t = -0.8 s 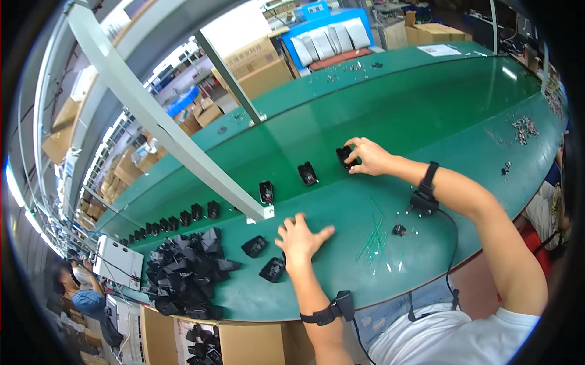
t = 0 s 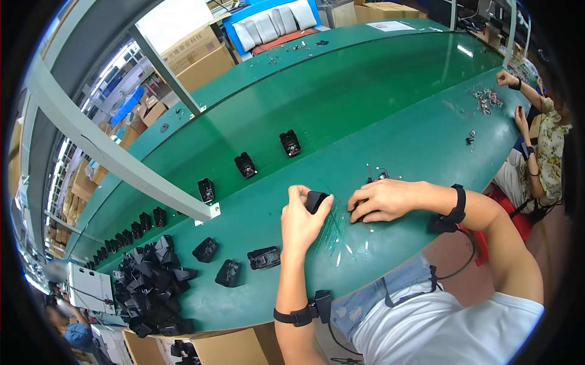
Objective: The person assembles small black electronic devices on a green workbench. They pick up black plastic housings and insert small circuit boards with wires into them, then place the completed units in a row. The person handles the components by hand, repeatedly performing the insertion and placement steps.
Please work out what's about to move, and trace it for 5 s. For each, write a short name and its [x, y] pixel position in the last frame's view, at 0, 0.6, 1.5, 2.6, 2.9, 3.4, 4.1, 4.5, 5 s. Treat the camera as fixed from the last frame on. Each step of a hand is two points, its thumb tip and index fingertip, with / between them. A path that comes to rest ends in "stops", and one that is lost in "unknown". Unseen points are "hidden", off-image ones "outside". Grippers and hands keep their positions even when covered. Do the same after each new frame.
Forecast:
black plastic housing: [316, 202] [345, 197] [356, 184] [360, 168] [358, 180] [354, 201] [305, 134] [307, 127] [307, 127]
black plastic housing: [264, 258] [264, 258] [264, 258] [264, 258] [264, 258] [264, 258] [284, 247] [296, 240] [339, 200]
left hand: [327, 198]/[307, 192] [347, 199]/[344, 193] [334, 193]/[344, 184] [341, 193]/[341, 187] [339, 194]/[339, 199] [332, 193]/[323, 177] [276, 260]/[258, 242] [309, 241]/[289, 225] [348, 210]/[337, 185]
right hand: [368, 220]/[356, 219] [361, 197]/[361, 191] [366, 197]/[363, 190] [362, 219]/[355, 208] [363, 227]/[354, 216] [359, 214]/[351, 214] [304, 153]/[302, 142] [375, 207]/[358, 209] [368, 224]/[366, 220]

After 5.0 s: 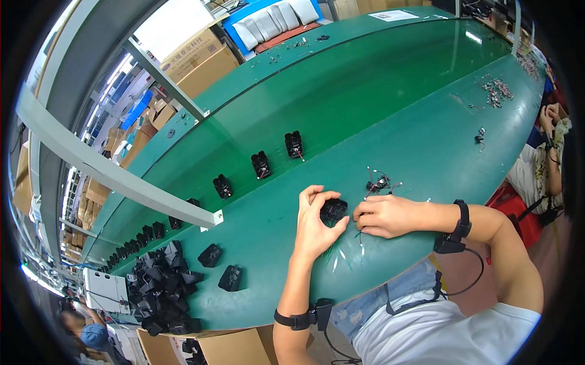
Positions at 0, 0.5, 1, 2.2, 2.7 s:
black plastic housing: [334, 211] [350, 215] [354, 213] [356, 208] [362, 217]
left hand: [345, 218]/[334, 193] [359, 227]/[353, 203] [371, 233]/[350, 192] [369, 232]/[348, 184] [371, 231]/[362, 191]
right hand: [367, 232]/[364, 229] [372, 212]/[370, 207] [371, 214]/[371, 208] [375, 227]/[367, 217] [378, 226]/[371, 225]

